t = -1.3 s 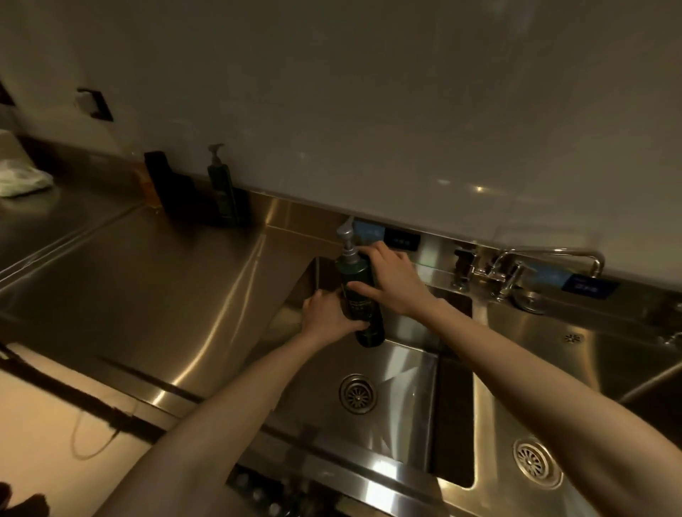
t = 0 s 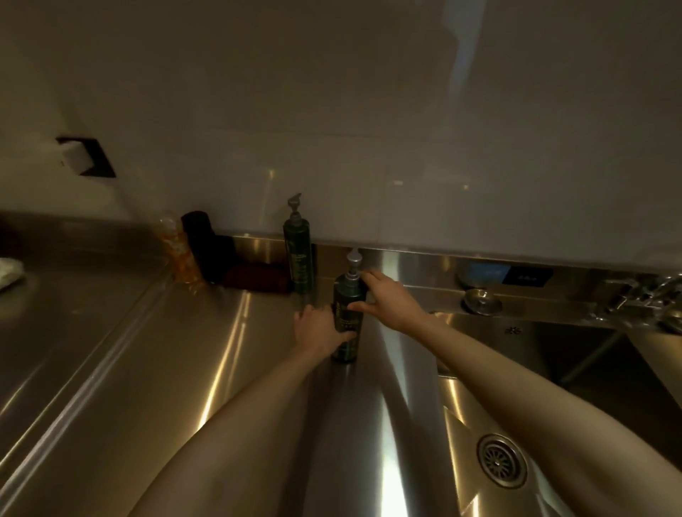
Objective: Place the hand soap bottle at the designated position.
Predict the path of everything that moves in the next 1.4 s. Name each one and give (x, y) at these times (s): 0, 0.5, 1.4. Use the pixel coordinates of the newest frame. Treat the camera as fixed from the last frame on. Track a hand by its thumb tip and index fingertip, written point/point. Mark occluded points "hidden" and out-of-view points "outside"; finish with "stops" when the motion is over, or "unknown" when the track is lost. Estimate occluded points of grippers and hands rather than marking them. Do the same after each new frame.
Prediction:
dark green pump soap bottle: (347, 312) (326, 261) (319, 248)
left hand: (354, 330)/(337, 316) (309, 269)/(298, 262) (300, 254)/(286, 240)
right hand: (349, 305)/(355, 276) (327, 259)/(336, 238) (319, 246)/(329, 224)

